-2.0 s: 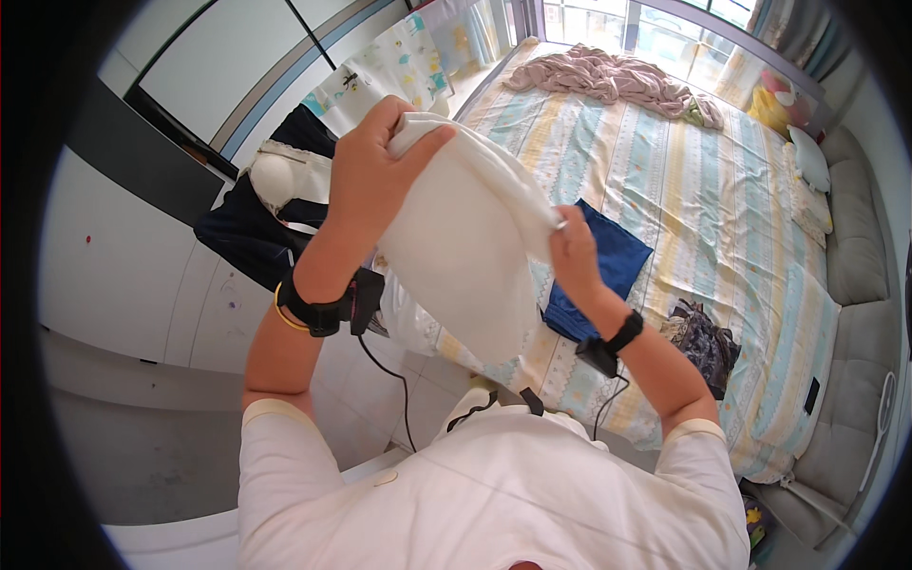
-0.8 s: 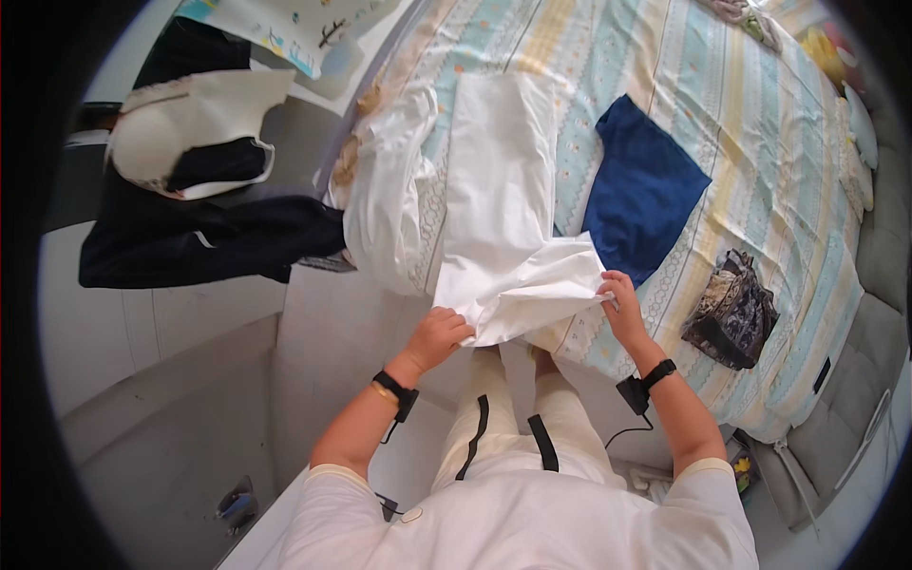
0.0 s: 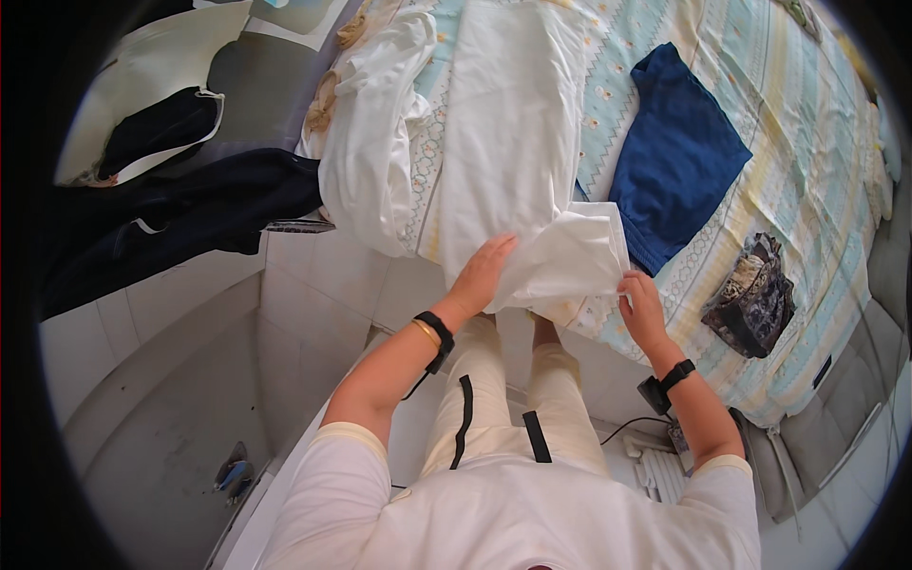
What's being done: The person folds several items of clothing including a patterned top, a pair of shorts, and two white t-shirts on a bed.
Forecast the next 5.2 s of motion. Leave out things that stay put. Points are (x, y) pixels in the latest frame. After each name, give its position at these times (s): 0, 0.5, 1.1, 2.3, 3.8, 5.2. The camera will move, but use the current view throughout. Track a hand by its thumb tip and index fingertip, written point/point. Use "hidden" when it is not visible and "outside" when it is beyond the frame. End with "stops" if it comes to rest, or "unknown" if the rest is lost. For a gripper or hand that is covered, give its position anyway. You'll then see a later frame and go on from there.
left hand: (507, 269)/(515, 245) (555, 263)/(559, 221) (584, 223)/(576, 216) (545, 309)/(552, 299) (438, 262)/(471, 248) (456, 231)/(444, 237)
right hand: (623, 298)/(621, 286) (614, 270)/(624, 261) (604, 272)/(612, 266) (614, 271)/(626, 271) (556, 242)/(529, 225) (569, 222)/(577, 229)

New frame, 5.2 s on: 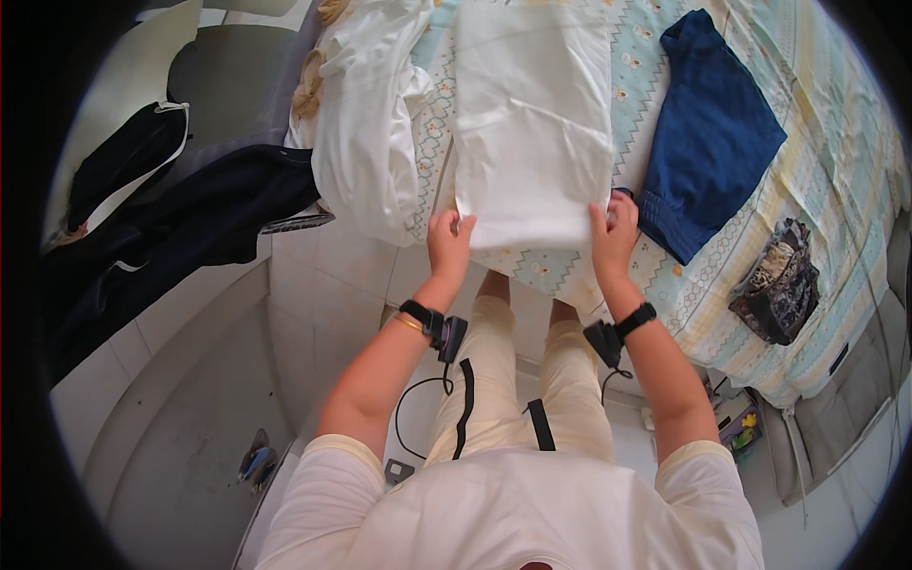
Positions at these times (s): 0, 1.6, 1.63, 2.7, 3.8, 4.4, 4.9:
plain white t-shirt: (533, 125) (563, 50) (571, 37) (601, 32) stops
white t-shirt with printed text: (369, 121) (369, 121) (369, 121) (524, 214) (531, 330) (444, 490) outside
left hand: (470, 214)/(457, 221) (443, 118)/(409, 88) (421, 109)/(384, 81) (460, 166)/(437, 143) (503, 396)/(513, 389) outside unknown
right hand: (595, 204)/(603, 210) (622, 90)/(652, 66) (634, 83)/(667, 64) (612, 245)/(611, 238) (573, 332)/(558, 320) (600, 361)/(616, 307) (707, 374)/(671, 265)

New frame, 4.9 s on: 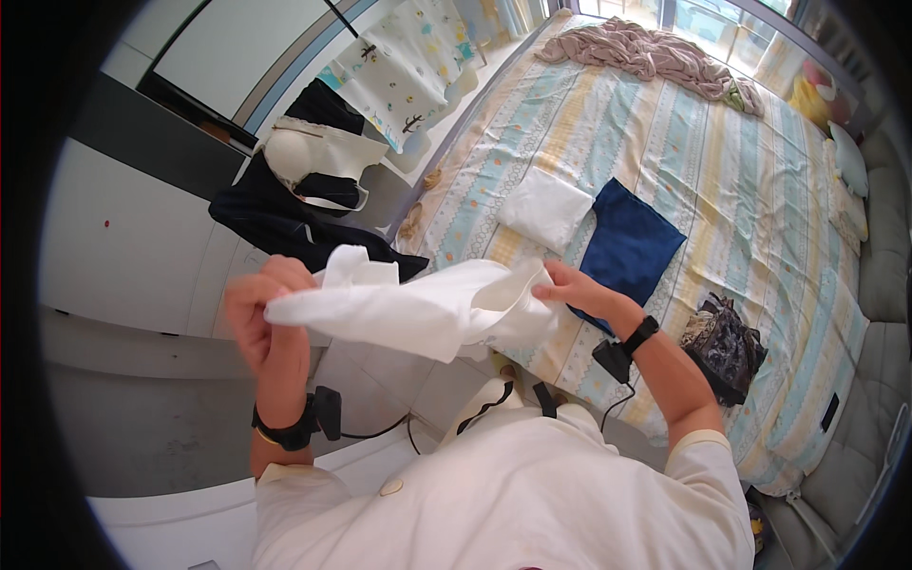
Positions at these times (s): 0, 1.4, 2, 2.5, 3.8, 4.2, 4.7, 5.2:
white t-shirt with printed text: (420, 311) (386, 351) (346, 300) (358, 292) (363, 310) (369, 321) (318, 292) (355, 279)
left hand: (301, 308)/(289, 293) (391, 231)/(399, 236) (298, 195)/(293, 192) (308, 212)/(307, 209) (407, 283)/(406, 255) (391, 264)/(389, 240) (308, 239)/(297, 221) (301, 245)/(291, 229)
right hand: (542, 287)/(530, 262) (501, 330)/(543, 354) (566, 337)/(571, 324) (523, 305)/(539, 301) (412, 296)/(418, 261) (455, 312)/(449, 280) (493, 298)/(488, 289) (460, 274)/(470, 263)

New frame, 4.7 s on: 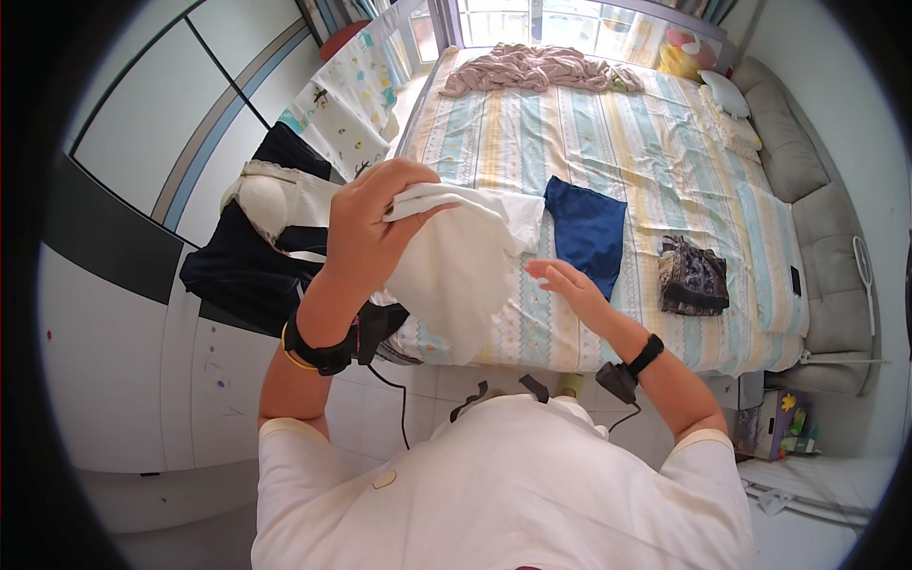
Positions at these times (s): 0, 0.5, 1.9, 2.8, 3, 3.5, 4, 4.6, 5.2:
white t-shirt with printed text: (453, 271) (449, 274) (441, 294) (444, 276) (457, 275) (462, 188) (503, 200) (506, 277) (504, 275)
left hand: (450, 202)/(433, 184) (424, 220)/(407, 204) (362, 228)/(347, 219) (438, 212)/(417, 199) (432, 211)/(419, 202) (411, 121)/(396, 109) (445, 253)/(461, 240) (517, 370)/(517, 360) (532, 342)/(535, 344)
right hand: (551, 270)/(536, 270) (514, 260)/(515, 250) (570, 278)/(561, 289) (480, 253)/(473, 205) (522, 278)/(521, 266) (553, 147)/(548, 150) (585, 218)/(577, 201) (578, 319)/(571, 311) (539, 326)/(528, 319)

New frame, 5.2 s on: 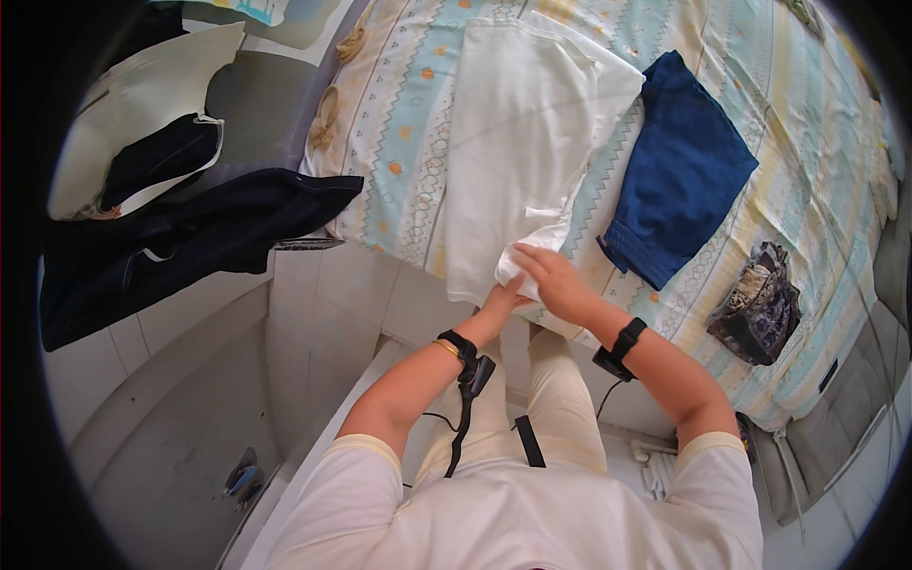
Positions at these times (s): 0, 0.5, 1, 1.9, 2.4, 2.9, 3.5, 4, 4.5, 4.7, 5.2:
white t-shirt with printed text: (516, 164) (510, 157) (506, 164) (522, 122) (494, 219) (503, 218) (491, 213) (492, 220) (496, 232) (490, 265) (487, 186)
left hand: (522, 279)/(527, 275) (514, 284)/(521, 296) (463, 286)/(448, 280) (465, 172)/(456, 172) (445, 275)/(437, 266) (546, 166)/(554, 151) (452, 204)/(436, 184) (452, 293)/(442, 295) (444, 309)/(438, 309) (419, 308)/(419, 302) (445, 207)/(425, 208)
right hand: (537, 285)/(524, 269) (555, 249)/(535, 222) (551, 244)/(526, 221) (559, 186)/(564, 183) (537, 291)/(547, 287) (529, 290)/(541, 279) (525, 271)/(540, 261) (537, 297)/(547, 292) (536, 304)/(538, 305) (542, 317)/(534, 323) (558, 195)/(579, 203)

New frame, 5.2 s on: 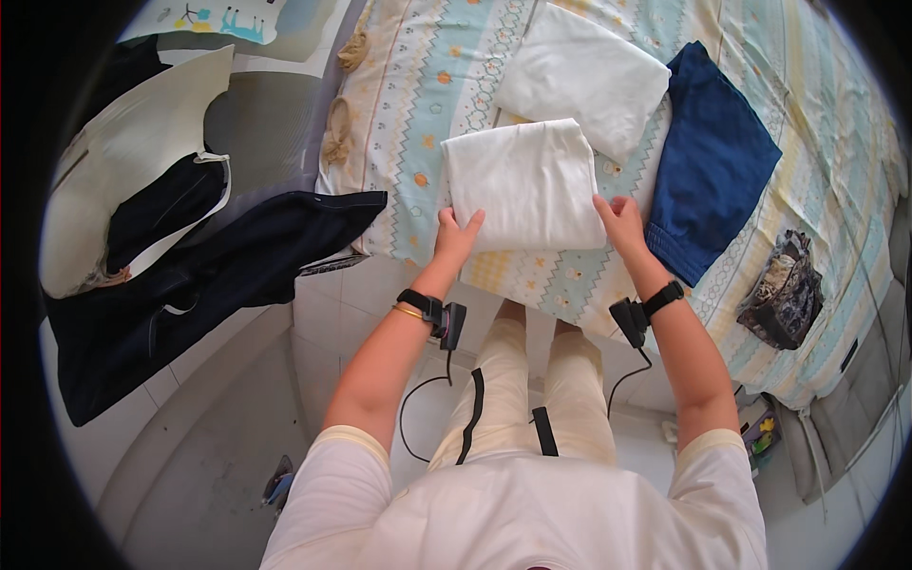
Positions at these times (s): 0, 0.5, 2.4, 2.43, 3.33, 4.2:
white t-shirt with printed text: (522, 188) (527, 172) (603, 77) (603, 77) (603, 77) (559, 87)
blue shorts: (711, 162) (711, 162) (717, 175) (720, 179) (708, 212) (728, 191)
left hand: (479, 211)/(456, 211) (483, 179)/(481, 162) (691, 160)/(675, 153) (694, 160)/(679, 152) (693, 153)/(680, 134) (517, 76)/(470, 62)
right hand: (595, 196)/(614, 201) (579, 174)/(572, 177) (739, 211)/(724, 206) (743, 215)/(728, 208) (746, 208)/(734, 210) (668, 145)/(673, 138)

